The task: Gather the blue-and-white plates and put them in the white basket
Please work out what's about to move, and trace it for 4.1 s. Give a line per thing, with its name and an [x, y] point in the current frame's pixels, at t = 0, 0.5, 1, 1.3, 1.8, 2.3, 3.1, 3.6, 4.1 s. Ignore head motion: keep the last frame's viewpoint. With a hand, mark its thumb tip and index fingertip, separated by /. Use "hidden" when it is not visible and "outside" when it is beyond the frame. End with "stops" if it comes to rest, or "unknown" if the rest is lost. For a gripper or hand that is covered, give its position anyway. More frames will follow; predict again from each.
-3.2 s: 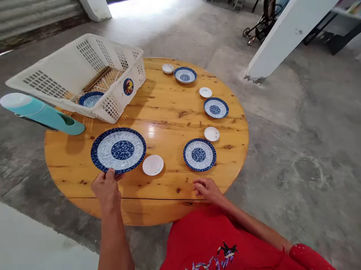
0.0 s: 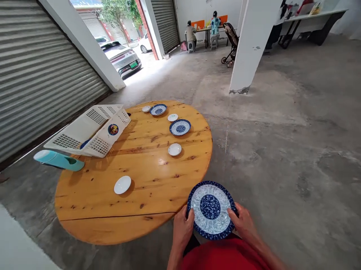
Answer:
blue-and-white plate: [210, 208] [253, 193] [230, 141] [209, 131] [182, 122] [180, 126] [179, 128] [189, 127] [195, 119]
left hand: [191, 208]/[194, 214] [232, 188]/[229, 193] [215, 143]/[215, 147] [198, 135]/[200, 139] [177, 128]/[180, 131] [177, 131]/[180, 134] [174, 132]/[176, 136] [184, 132]/[186, 135] [189, 123]/[192, 126]
right hand: [228, 209]/[228, 215] [272, 198]/[270, 205] [242, 142]/[245, 148] [218, 127]/[223, 132] [188, 117]/[191, 119] [184, 120]/[181, 120] [184, 122]/[183, 124] [193, 121]/[195, 122] [200, 113]/[201, 116]

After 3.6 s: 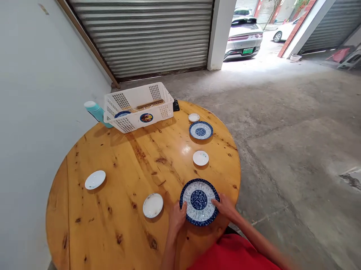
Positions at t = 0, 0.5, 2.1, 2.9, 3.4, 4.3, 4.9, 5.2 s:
blue-and-white plate: [199, 201] [216, 205] [239, 128] [203, 124] [201, 128] stops
left hand: [185, 201]/[186, 204] [200, 203]/[201, 209] [230, 131]/[231, 135] [200, 130]/[200, 134] [199, 134]/[196, 139] [198, 132]/[196, 138] [196, 131]/[195, 135] [198, 128]/[199, 134]
right hand: [213, 200]/[214, 203] [232, 206]/[230, 209] [247, 123]/[249, 127] [207, 117]/[209, 118] [203, 120]/[197, 120] [203, 120]/[200, 122] [202, 122]/[200, 125] [204, 121]/[202, 124]

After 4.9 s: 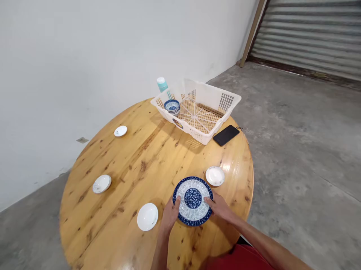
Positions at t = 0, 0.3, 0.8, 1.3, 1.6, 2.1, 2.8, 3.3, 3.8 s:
blue-and-white plate: [193, 200] [194, 203] [201, 227] [229, 243] [235, 246] [318, 196] [292, 142] [246, 93] [202, 100]
right hand: [206, 197]/[205, 194] [206, 202]/[204, 199] [218, 220]/[215, 216] [250, 243]/[245, 237] [263, 250]/[255, 243] [340, 194]/[322, 194] [307, 134]/[299, 141] [258, 90]/[260, 93] [208, 96]/[209, 97]

